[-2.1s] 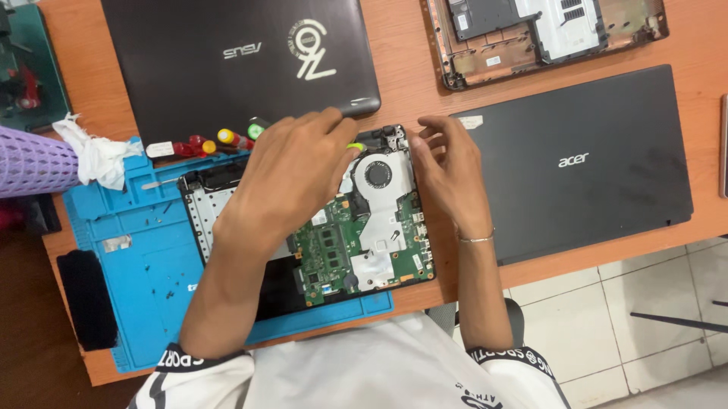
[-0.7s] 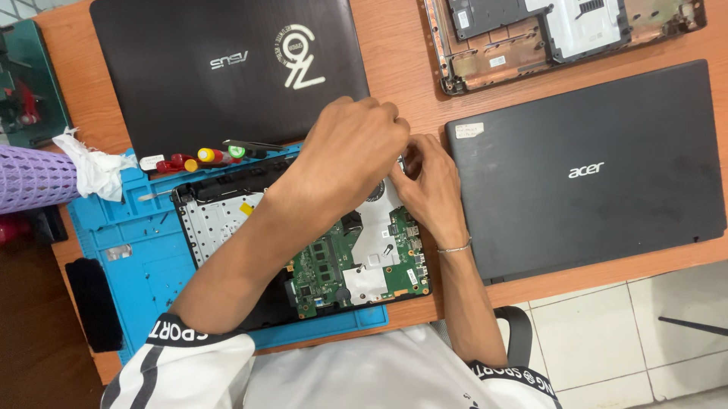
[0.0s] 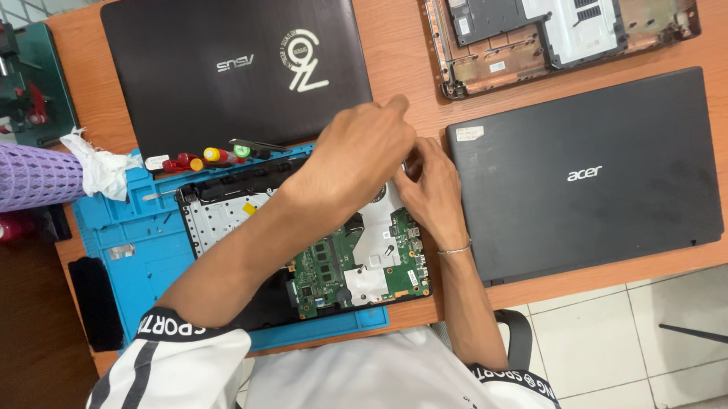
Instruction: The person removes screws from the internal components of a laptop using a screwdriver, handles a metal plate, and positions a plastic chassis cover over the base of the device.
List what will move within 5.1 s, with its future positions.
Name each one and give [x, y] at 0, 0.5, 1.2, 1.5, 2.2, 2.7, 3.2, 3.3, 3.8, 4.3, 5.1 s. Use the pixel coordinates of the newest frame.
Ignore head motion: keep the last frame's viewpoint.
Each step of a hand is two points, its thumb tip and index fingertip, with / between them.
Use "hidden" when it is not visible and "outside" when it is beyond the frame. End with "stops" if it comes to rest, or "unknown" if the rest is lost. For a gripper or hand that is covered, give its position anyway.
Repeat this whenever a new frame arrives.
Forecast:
left hand: [372, 160]/[384, 150] [375, 171]/[392, 159] [380, 164]/[388, 151] [395, 162]/[397, 151] [387, 166]/[388, 151] [386, 158]/[385, 150] [372, 175]/[390, 152] [374, 160]/[377, 144] [403, 165]/[401, 159] [388, 159]/[393, 152] [396, 160]/[399, 159]

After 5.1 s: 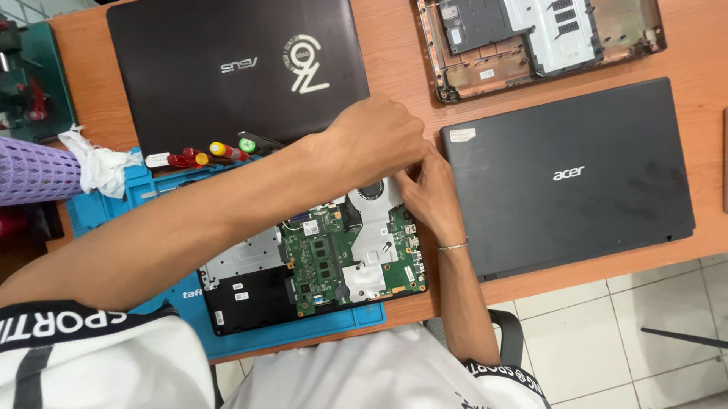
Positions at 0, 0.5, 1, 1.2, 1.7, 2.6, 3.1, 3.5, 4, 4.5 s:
left hand: [390, 153]/[393, 153] [404, 151]/[400, 145] [395, 159]/[396, 149] [401, 145]/[401, 137] [401, 138]/[396, 133] [388, 145]/[388, 136] [379, 150]/[383, 140] [384, 151]/[385, 142] [390, 153]/[398, 142] [384, 152]/[386, 143]
right hand: [390, 161]/[403, 153] [393, 164]/[405, 153] [387, 164]/[402, 153] [389, 160]/[401, 154] [392, 163]/[400, 146] [402, 153]/[404, 141] [405, 153]/[408, 142] stops

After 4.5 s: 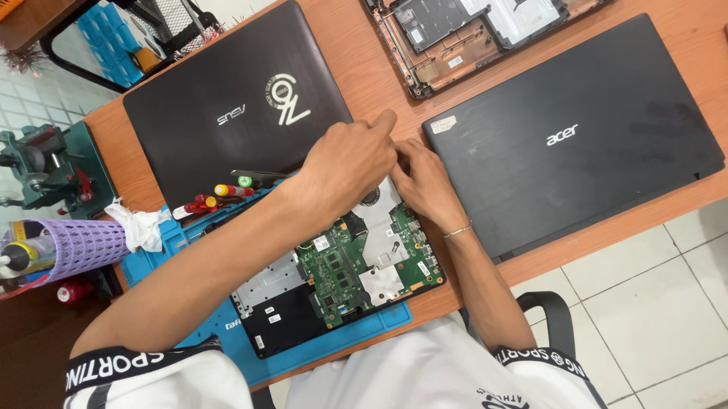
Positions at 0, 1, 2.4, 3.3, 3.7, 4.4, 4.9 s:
left hand: [361, 165]/[361, 156] [358, 165]/[356, 154] [375, 166]/[377, 155] [356, 175]/[357, 160] [359, 170]/[358, 157] [382, 177]/[386, 162] [371, 168]/[373, 158]

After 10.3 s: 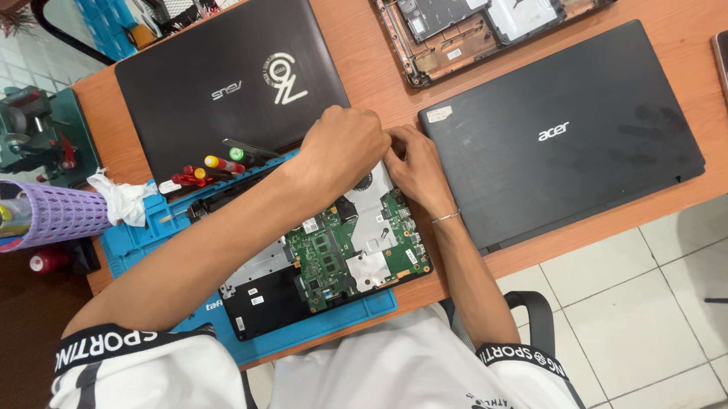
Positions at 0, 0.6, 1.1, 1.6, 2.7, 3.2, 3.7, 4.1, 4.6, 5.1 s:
left hand: [357, 153]/[354, 149] [360, 153]/[357, 152] [364, 156]/[365, 152] [360, 158]/[365, 147] [364, 157]/[368, 150] [355, 161]/[360, 151] [375, 151]/[377, 147] stops

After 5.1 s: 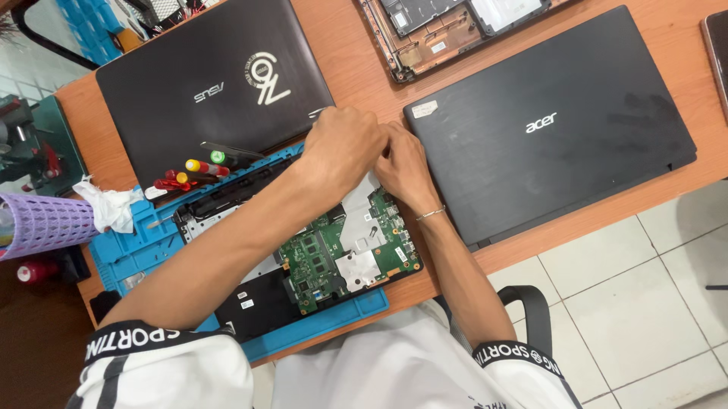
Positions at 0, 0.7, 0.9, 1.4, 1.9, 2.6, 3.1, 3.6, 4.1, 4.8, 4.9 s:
left hand: [358, 150]/[357, 148] [352, 155]/[358, 150] [362, 148]/[362, 144] [362, 146]/[360, 146] [349, 150]/[353, 145] [344, 147]/[348, 140] [338, 146]/[337, 140] [338, 147]/[333, 143] [335, 146]/[334, 142] [341, 154]/[342, 146] [342, 156]/[354, 137]

